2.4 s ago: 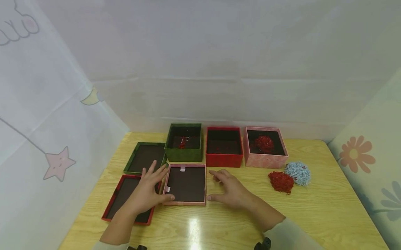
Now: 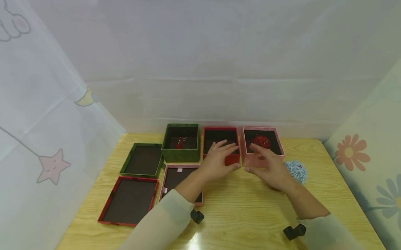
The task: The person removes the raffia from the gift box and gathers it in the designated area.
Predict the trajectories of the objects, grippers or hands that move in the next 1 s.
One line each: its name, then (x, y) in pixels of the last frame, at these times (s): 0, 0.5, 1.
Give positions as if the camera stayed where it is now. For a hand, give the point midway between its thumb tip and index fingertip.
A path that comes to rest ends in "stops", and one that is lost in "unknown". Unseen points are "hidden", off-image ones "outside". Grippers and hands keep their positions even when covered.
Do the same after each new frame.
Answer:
left hand: (234, 155) (242, 152) (243, 148)
right hand: (243, 157) (253, 150) (256, 145)

